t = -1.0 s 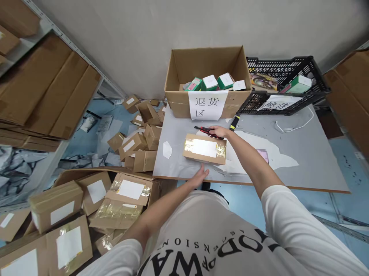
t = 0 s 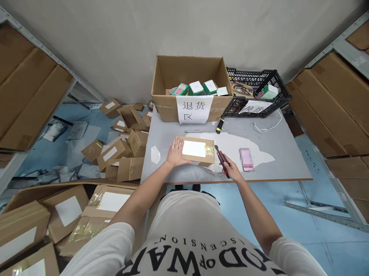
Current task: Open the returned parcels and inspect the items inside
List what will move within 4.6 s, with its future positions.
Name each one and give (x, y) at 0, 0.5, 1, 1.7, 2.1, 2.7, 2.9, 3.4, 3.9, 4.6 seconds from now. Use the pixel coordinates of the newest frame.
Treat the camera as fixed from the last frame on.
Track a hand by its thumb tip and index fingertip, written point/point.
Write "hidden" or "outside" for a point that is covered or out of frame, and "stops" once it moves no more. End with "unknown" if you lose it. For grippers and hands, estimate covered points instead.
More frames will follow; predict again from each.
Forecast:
red and black utility knife: (223, 161) (223, 162) (225, 168) (229, 182) (226, 170) (224, 157) (224, 156) (227, 162) (222, 162) (222, 162)
left hand: (192, 164)/(183, 141) (193, 164)/(182, 142) (192, 162)/(182, 142) (193, 164)/(183, 142) (192, 165)/(183, 145) (193, 165)/(182, 147) (192, 164)/(182, 149) (195, 168)/(192, 155) (196, 174)/(193, 158) (194, 178)/(192, 159)
right hand: (224, 161)/(224, 153) (224, 164)/(224, 155) (226, 171)/(224, 162) (230, 183)/(229, 173) unknown

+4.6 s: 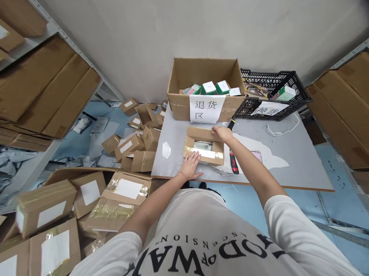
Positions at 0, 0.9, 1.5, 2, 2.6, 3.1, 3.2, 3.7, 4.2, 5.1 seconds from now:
left hand: (202, 174)/(201, 155) (184, 159)/(188, 139) (185, 157)/(189, 139) (181, 153)/(188, 140) (198, 154)/(198, 154) (203, 155)/(203, 153) (206, 155)/(204, 149) (192, 165)/(184, 141) (193, 163)/(186, 140) (200, 165)/(195, 159)
right hand: (212, 133)/(213, 131) (215, 159)/(215, 146) (220, 156)/(218, 156) (221, 172)/(214, 162) (209, 150)/(208, 151) (211, 150)/(211, 147) (212, 151)/(214, 145) (218, 167)/(227, 144) (220, 154)/(225, 141) (215, 154)/(209, 147)

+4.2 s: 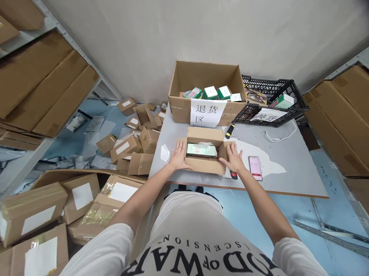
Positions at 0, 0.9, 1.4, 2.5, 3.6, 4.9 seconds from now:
small brown cardboard parcel: (205, 153) (204, 153) (205, 155) (202, 153) (187, 136) (188, 135)
green and white product box: (202, 150) (197, 150) (200, 152) (201, 158) (212, 166) (221, 171)
left hand: (193, 168)/(186, 144) (200, 170)/(195, 163) (200, 172)/(193, 165) (195, 168)/(191, 162) (190, 158)/(193, 149) (218, 164)/(216, 163)
right hand: (220, 159)/(226, 146) (215, 158)/(209, 151) (215, 160)/(211, 151) (209, 157)/(202, 146) (212, 168)/(207, 154) (223, 162)/(219, 161)

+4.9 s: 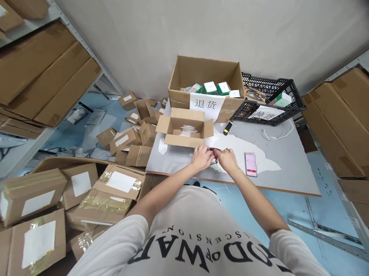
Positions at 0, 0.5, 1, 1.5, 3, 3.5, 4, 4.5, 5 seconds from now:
green and white product box: (213, 159) (213, 160) (209, 158) (210, 157) (212, 157) hidden hidden hidden (203, 155)
pink thermos bottle: hidden hidden hidden (209, 155) (235, 136) (218, 147) (211, 148) (215, 153) (216, 154)
left hand: (213, 157)/(212, 156) (214, 163)/(209, 158) (210, 168)/(207, 157) (211, 168)/(210, 150) (216, 146)/(215, 138) (212, 145)/(214, 135) (210, 150)/(204, 136) (206, 157)/(206, 146) (205, 169)/(212, 166)
right hand: (218, 156)/(214, 154) (216, 155)/(215, 155) (209, 161)/(211, 152) (210, 161)/(211, 151) (251, 144)/(256, 129) (219, 170)/(221, 161) (210, 169)/(220, 154) (221, 162)/(222, 151) (223, 165)/(221, 149)

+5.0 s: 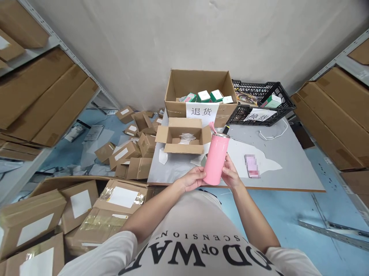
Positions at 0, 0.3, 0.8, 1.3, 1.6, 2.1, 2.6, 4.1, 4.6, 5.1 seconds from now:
pink thermos bottle: (216, 159) (214, 158) (215, 159) (220, 163) (218, 162) (217, 161) (236, 148) (228, 160) (217, 157) (211, 159)
left hand: (206, 175)/(214, 171) (210, 180)/(208, 168) (214, 179)/(205, 166) (210, 185)/(215, 174) (210, 186)/(210, 171) (209, 186)/(208, 170) (211, 172)/(205, 152) (209, 171)/(207, 165) (209, 169)/(206, 166) (207, 168)/(206, 158)
right hand: (224, 169)/(220, 154) (224, 164)/(216, 151) (218, 150)/(226, 140) (232, 152)/(230, 141) (236, 149)/(232, 138) (229, 151)/(242, 132) (240, 150)/(256, 133) (231, 164)/(245, 153) (217, 162)/(222, 150) (207, 164)/(212, 153)

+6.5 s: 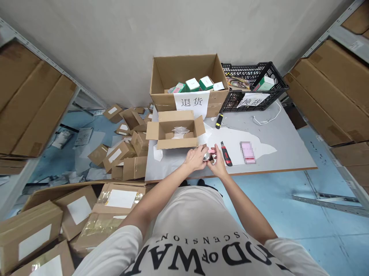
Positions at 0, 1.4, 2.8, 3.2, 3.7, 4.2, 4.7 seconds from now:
green and white product box: (209, 158) (208, 157) (204, 158) (203, 157) stops
left hand: (206, 162)/(209, 152) (206, 163)/(211, 158) (201, 166)/(202, 157) (203, 167)/(203, 159) (200, 164)/(202, 160) (198, 163)/(198, 157) (201, 162)/(200, 157)
right hand: (209, 161)/(215, 144) (217, 154)/(216, 151) (213, 155)/(214, 152) (206, 167)/(205, 159) (204, 161)/(202, 146) (205, 161)/(202, 154) (205, 159)/(204, 152)

